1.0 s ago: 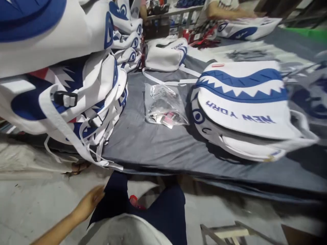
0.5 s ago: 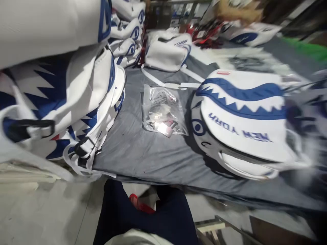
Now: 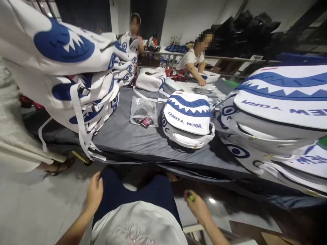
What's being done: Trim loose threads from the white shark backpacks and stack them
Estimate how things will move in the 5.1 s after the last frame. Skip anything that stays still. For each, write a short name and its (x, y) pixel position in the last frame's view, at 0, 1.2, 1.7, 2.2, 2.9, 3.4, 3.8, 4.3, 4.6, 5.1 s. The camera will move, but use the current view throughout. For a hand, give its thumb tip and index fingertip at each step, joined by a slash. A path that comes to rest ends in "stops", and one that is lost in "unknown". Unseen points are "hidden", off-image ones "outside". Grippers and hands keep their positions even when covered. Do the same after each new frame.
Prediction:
white shark backpack: (188, 119) (182, 136) (190, 154) (164, 164) (147, 150) (150, 147) (162, 142) (156, 149) (160, 142) (151, 143)
green thread snips: (191, 197) (175, 187) (151, 184) (127, 182) (161, 166) (180, 157) (194, 147) (208, 145) (192, 141) (190, 144)
left hand: (109, 175)/(109, 168) (177, 132)/(177, 121) (164, 146)/(151, 130) (119, 143)/(115, 136) (154, 148)/(158, 138) (173, 145)/(172, 142) (175, 143)/(169, 139) (168, 143)/(165, 134) (159, 101)/(163, 111) (166, 142)/(163, 137)
right hand: (184, 182)/(182, 180) (175, 182)/(168, 174) unknown

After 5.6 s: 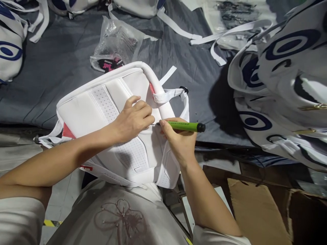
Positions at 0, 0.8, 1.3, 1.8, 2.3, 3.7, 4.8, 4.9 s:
white shark backpack: (120, 126) (115, 141) (133, 163) (130, 156) (128, 149) (128, 146) (135, 145) (134, 145)
green thread snips: (181, 126) (213, 197) (150, 151) (152, 141) (143, 128) (138, 127) (129, 126) (128, 126)
left hand: (149, 120)/(147, 123) (154, 160)/(123, 155) (122, 118)/(134, 87) (130, 121)/(152, 93) (131, 114)/(139, 87) (126, 111)/(137, 87) (101, 113)/(122, 86) (102, 112)/(115, 81)
right hand: (162, 119)/(162, 123) (163, 155)/(179, 153) (135, 141)/(126, 135) (139, 134)/(140, 129) (137, 130)/(135, 124) (136, 127)/(131, 127) (126, 126)/(119, 121) (125, 127)/(119, 125)

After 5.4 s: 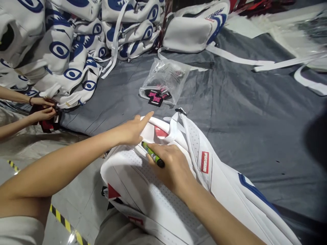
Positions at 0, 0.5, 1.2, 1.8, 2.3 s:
white shark backpack: (176, 187) (177, 187) (174, 188) (165, 183) (159, 171)
green thread snips: (153, 154) (154, 154) (153, 154) (209, 148) hidden
left hand: (141, 138)/(152, 112) (140, 138)/(152, 113) (140, 137)/(152, 114) (136, 137)/(148, 115) (133, 136)/(144, 115)
right hand: (151, 154)/(147, 152) (150, 152)/(146, 147) (149, 152)/(144, 149) (182, 133)/(169, 124) (170, 104)/(168, 103)

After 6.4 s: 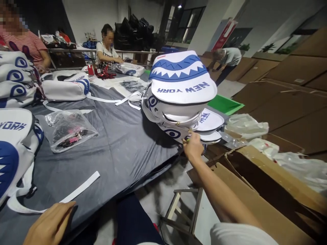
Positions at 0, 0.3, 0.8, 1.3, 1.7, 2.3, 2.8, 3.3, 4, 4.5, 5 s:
white shark backpack: (179, 85) (179, 85) (179, 85) (178, 86) (187, 71) (100, 201) (105, 197) (98, 237) (91, 215) (76, 217) (67, 221)
green thread snips: hidden hidden hidden (181, 161) (178, 140) (160, 161) (146, 177) (135, 184) (131, 180) (137, 188) (126, 178)
left hand: (70, 210)/(76, 202) (119, 166)/(121, 166) (177, 129)/(175, 120) (179, 121)/(178, 117) (170, 91)/(167, 94) outside (136, 171)/(132, 161) (105, 200)/(89, 190) (94, 181)/(83, 177) (106, 191)/(103, 195) (103, 190)/(104, 194)
right hand: (185, 137)/(188, 132) (189, 139)/(187, 132) (180, 143)/(178, 139) (175, 161)/(170, 157) (184, 126)/(180, 119) (109, 219)/(85, 217) (136, 178)/(139, 175) (129, 193)/(130, 190) (123, 181)/(125, 176) (121, 190)/(122, 181) (111, 182)/(115, 182)

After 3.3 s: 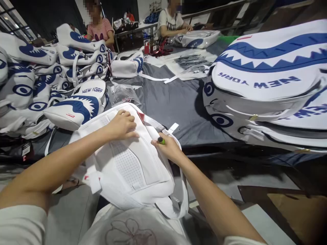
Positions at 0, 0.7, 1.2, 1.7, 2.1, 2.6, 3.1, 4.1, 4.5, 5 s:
white shark backpack: (130, 157) (128, 149) (122, 143) (117, 143) (116, 142) (115, 140) (118, 141) (135, 166) stops
green thread snips: (161, 141) (159, 141) (162, 140) (156, 134) (153, 130) (154, 127) (160, 132) (136, 161) (137, 146) (135, 142)
left hand: (138, 138)/(130, 130) (134, 129)/(128, 125) (140, 137)/(138, 139) (138, 136)/(138, 140) (139, 136)/(138, 139) (140, 138)/(139, 139) (132, 134)/(125, 128) (125, 140)/(128, 114) (126, 136)/(130, 116) (128, 135)/(131, 115)
right hand: (155, 143)/(156, 143) (153, 139)/(155, 138) (149, 136)/(152, 134) (144, 133)/(147, 135) (142, 131)/(146, 135) (142, 130)/(146, 134) (147, 132)/(148, 128) (129, 159)/(125, 155) (129, 146)/(129, 143) (129, 142)/(130, 142)

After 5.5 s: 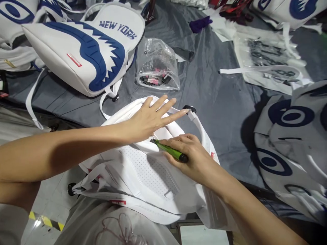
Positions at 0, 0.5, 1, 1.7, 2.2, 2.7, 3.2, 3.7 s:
white shark backpack: (146, 165) (145, 164) (146, 163) (143, 163) (144, 163) (144, 167) (147, 167) (152, 168)
green thread snips: (170, 150) (169, 149) (165, 148) (165, 147) (163, 146) (159, 146) (152, 142) (155, 143)
left hand: (154, 130)/(185, 111) (153, 126)/(181, 107) (155, 126)/(179, 108) (157, 125)/(176, 106) (156, 126)/(175, 106) (134, 133)/(163, 100) (130, 128)/(159, 103) (126, 121)/(150, 98)
right hand: (163, 151)/(158, 144) (162, 147)/(155, 144) (167, 148)/(157, 148) (159, 145)/(155, 144) (159, 145)/(154, 144) (154, 145)/(150, 140) (146, 141)/(141, 135) (148, 142)/(144, 134)

